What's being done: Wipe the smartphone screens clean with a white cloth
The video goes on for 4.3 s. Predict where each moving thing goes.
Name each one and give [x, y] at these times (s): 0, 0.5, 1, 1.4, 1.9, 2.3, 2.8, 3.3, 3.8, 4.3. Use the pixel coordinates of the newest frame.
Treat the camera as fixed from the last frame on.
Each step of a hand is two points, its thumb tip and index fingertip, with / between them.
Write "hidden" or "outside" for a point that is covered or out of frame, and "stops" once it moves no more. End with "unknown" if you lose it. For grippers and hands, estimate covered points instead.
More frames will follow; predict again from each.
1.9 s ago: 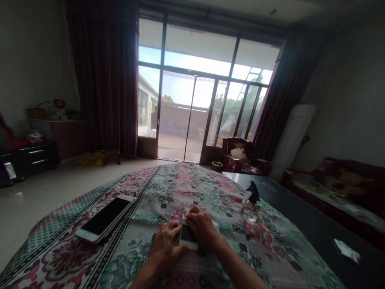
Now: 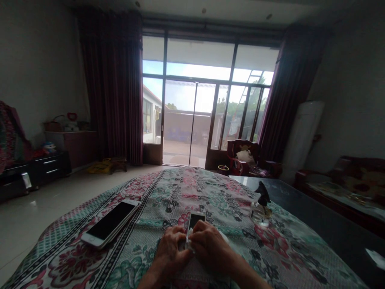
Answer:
small white smartphone: [196, 226] [195, 233] [194, 230] [192, 228] [193, 229] [189, 231] [194, 236] [190, 239] [194, 235] [188, 241]
small white wiping cloth: [189, 237] [199, 218] [202, 221] [196, 228] [204, 220] [191, 230] [201, 221] [191, 227] [202, 216] [186, 229]
left hand: [189, 249]/[193, 242] [189, 250]/[193, 241] [193, 250]/[184, 228] [188, 244]/[181, 225] [189, 246]/[183, 228] [186, 247]/[184, 228] [184, 252]/[186, 231] stops
right hand: [192, 240]/[191, 247] [200, 219]/[198, 222] [201, 222]/[201, 228] [198, 231]/[198, 237] [205, 220]/[204, 225] [193, 233]/[193, 238] [202, 221]/[201, 226] [193, 228]/[192, 234] [202, 216]/[201, 222] [191, 229]/[187, 228]

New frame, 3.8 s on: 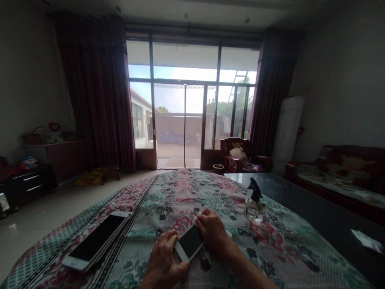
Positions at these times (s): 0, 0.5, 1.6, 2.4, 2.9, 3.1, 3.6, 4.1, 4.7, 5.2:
small white smartphone: [191, 241] [184, 249] [190, 239] [192, 239] [192, 237] [192, 237] [191, 237] stops
small white wiping cloth: [197, 220] [182, 236] [183, 244] [199, 220] [203, 225] [206, 230] [205, 233] [202, 224] [202, 229] [183, 240]
left hand: [180, 261]/[181, 239] [180, 260]/[182, 239] [180, 259]/[181, 238] [187, 257]/[180, 234] [185, 256]/[179, 233] [185, 256]/[180, 233] [185, 257]/[180, 232] [183, 254]/[179, 228] [177, 254]/[178, 229] [180, 253]/[180, 234]
right hand: [198, 220]/[197, 226] [186, 235]/[182, 235] [188, 245]/[187, 251] [202, 218]/[199, 222] [207, 226]/[204, 230] [210, 231]/[206, 235] [210, 236]/[206, 238] [207, 224]/[203, 225] [206, 232]/[203, 233] [189, 246]/[183, 245]

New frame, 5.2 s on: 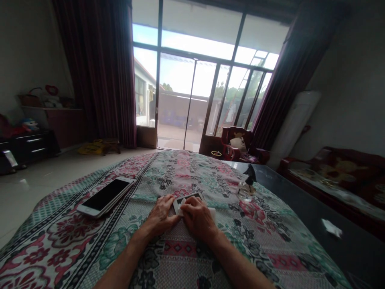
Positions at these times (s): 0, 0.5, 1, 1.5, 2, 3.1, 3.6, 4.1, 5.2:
small white wiping cloth: [181, 206] [199, 201] [184, 206] [194, 201] [192, 201] [200, 195] [200, 199] [181, 202] [188, 204]
right hand: [186, 210]/[181, 210] [202, 203]/[199, 203] [186, 210]/[186, 211] [194, 204]/[194, 204] [193, 204]/[193, 204] [200, 195]/[199, 197] [201, 197]/[201, 200] [181, 204]/[180, 206] [190, 209]/[186, 208]

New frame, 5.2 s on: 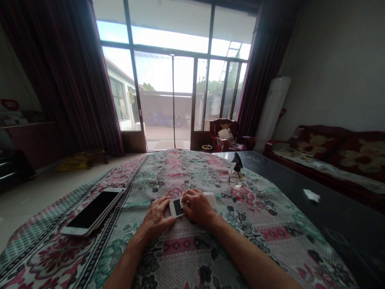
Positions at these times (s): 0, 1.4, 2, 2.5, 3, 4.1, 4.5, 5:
small white smartphone: [180, 206] [183, 204] [185, 206] [181, 214] [182, 215] [183, 214] [185, 211] [184, 209]
small white wiping cloth: [182, 201] [193, 197] [191, 194] [180, 200] [179, 199] [181, 198] [185, 199] [185, 201]
left hand: [171, 217]/[171, 201] [172, 218]/[172, 202] [174, 213]/[176, 215] [163, 206]/[168, 201] [174, 221]/[171, 198] [176, 223]/[170, 198] [182, 221]/[174, 198] [183, 217]/[175, 199]
right hand: [185, 206]/[181, 206] [196, 197]/[194, 198] [193, 195]/[191, 197] [182, 203]/[178, 204] [181, 202]/[178, 203] [183, 199]/[180, 202] [187, 200]/[184, 203] [186, 202]/[185, 206]

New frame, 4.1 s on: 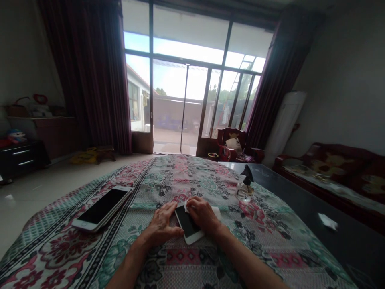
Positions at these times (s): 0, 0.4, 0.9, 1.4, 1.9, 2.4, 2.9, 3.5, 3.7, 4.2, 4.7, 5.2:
small white smartphone: [188, 222] [190, 220] [189, 217] [190, 216] [191, 215] [192, 214] [193, 217] [186, 215] [190, 217] [192, 217] stops
small white wiping cloth: [187, 206] [191, 207] [191, 209] [189, 207] [201, 211] [206, 214] [201, 212] [184, 211] [190, 213] [200, 212] [201, 213] [203, 209]
left hand: [181, 232]/[176, 204] [187, 230]/[180, 204] [188, 226]/[180, 206] [186, 222]/[180, 206] [187, 221]/[180, 207] [185, 219]/[179, 209] [186, 222]/[178, 212] [183, 223]/[179, 213] [183, 222]/[179, 213] [184, 222]/[180, 206] [183, 225]/[185, 200] [186, 226]/[185, 205]
right hand: [189, 207]/[186, 209] [193, 208]/[190, 211] [192, 210]/[191, 214] [192, 207]/[190, 211] [204, 212]/[202, 217] [211, 214]/[207, 215] [203, 211]/[200, 214] [186, 213]/[183, 216] [192, 214]/[189, 219] [203, 212]/[199, 214] [205, 213]/[200, 213] [204, 208]/[201, 208]

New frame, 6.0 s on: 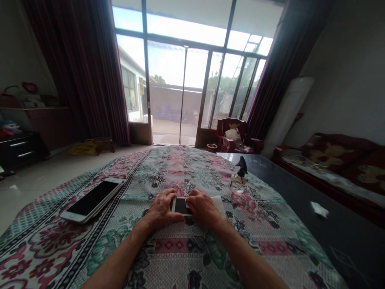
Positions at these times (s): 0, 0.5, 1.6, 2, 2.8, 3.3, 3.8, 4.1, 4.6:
small white wiping cloth: [187, 203] [190, 201] [188, 202] [185, 199] [201, 203] [203, 209] [201, 200] [203, 207] [202, 205]
right hand: [188, 202]/[187, 208] [192, 199]/[190, 203] [189, 200]/[187, 205] [186, 197]/[184, 201] [201, 202]/[199, 203] [204, 211]/[200, 212] [202, 199]/[198, 201] [203, 208]/[199, 210] [204, 205]/[200, 208]

